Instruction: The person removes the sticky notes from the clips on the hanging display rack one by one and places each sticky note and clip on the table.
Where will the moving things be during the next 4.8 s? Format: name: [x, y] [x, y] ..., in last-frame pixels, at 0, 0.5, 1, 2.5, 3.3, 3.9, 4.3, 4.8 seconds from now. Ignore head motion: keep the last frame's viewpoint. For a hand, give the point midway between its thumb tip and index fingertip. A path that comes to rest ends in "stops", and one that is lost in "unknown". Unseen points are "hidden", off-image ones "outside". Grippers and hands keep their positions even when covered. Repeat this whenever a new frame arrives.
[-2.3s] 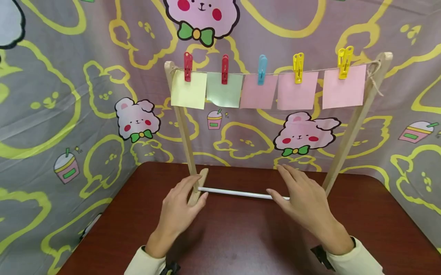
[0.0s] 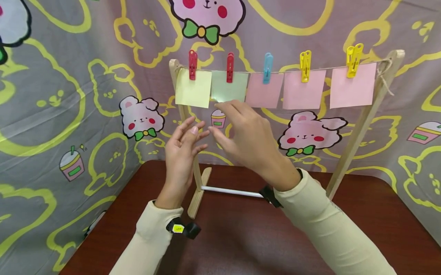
left hand: [195, 122] [193, 111] [195, 106] [191, 102] [192, 103] stops
right hand: [212, 118] [197, 97] [192, 76] [188, 52] [188, 57] stops

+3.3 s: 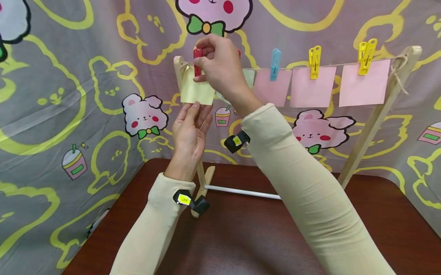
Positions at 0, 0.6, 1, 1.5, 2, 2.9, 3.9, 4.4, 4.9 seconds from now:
yellow sticky note: [197, 87] [198, 87] [198, 87] [198, 89] [199, 92] [197, 104] [186, 137] [177, 154] [171, 168]
red clothespin: [198, 63] [197, 62] [197, 63] [197, 61] [197, 59] [206, 57] [258, 115] [278, 146] [288, 169]
left hand: [196, 101] [197, 100] [196, 101] [197, 103] [198, 107] [194, 115] [180, 147] [172, 164] [164, 176]
right hand: [193, 53] [194, 54] [196, 55] [196, 53] [197, 50] [205, 53] [260, 114] [279, 146] [288, 169]

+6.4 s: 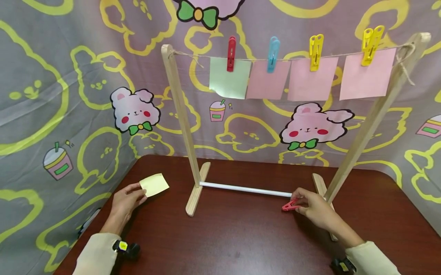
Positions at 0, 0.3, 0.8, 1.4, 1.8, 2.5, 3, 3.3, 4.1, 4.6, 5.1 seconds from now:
left hand: [144, 189] [143, 190] [142, 190] [140, 191] [140, 190] [148, 183] [158, 176] [161, 174] [175, 169] [182, 159] [188, 151]
right hand: [293, 206] [294, 209] [295, 210] [295, 211] [295, 209] [293, 203] [290, 193] [288, 185] [283, 173] [281, 167] [279, 157]

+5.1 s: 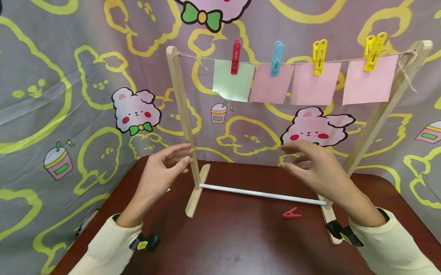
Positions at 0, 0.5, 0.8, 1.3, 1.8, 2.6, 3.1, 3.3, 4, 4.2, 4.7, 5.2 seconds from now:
left hand: [190, 153] [196, 144] [197, 134] [208, 118] [217, 106] [223, 91] stops
right hand: [281, 160] [277, 144] [271, 133] [261, 107] [250, 76] [241, 54] [238, 51] [237, 49] [232, 45] [231, 46] [230, 46] [226, 51]

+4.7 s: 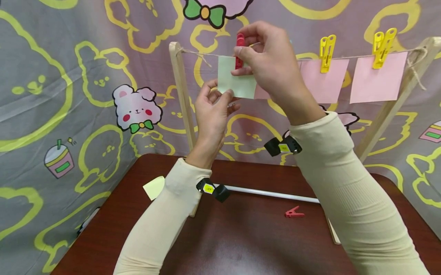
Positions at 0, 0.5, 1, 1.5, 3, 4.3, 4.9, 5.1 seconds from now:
pale green sticky note: [236, 78] [235, 78] [236, 80] [236, 81] [233, 103] [197, 151] [169, 167] [163, 172]
red clothespin: [240, 51] [237, 55] [237, 58] [239, 55] [246, 60] [290, 133] [304, 157] [306, 164]
left hand: [229, 86] [228, 87] [228, 88] [227, 90] [222, 104] [184, 146] [158, 163] [153, 168]
right hand: [235, 42] [232, 48] [234, 51] [236, 48] [245, 56] [289, 132] [304, 155] [306, 163]

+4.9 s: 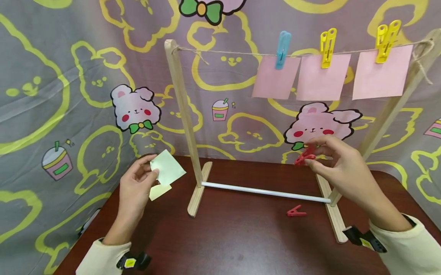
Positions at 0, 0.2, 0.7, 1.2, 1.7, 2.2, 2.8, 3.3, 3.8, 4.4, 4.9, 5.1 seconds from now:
pale green sticky note: [167, 168] [163, 173] [153, 189] [147, 200] [139, 206] [137, 208] [137, 208] [138, 209] [142, 211] stops
red clothespin: [305, 156] [307, 163] [309, 182] [309, 195] [308, 206] [306, 217] [307, 221] stops
left hand: [157, 163] [152, 169] [141, 184] [134, 193] [127, 200] [126, 202] [127, 201] [127, 200] [127, 198] [138, 195] [151, 189] [156, 188]
right hand: [305, 154] [307, 162] [310, 185] [309, 198] [309, 208] [307, 220] [310, 224] [310, 225] [310, 221] [306, 211] [306, 203] [305, 201]

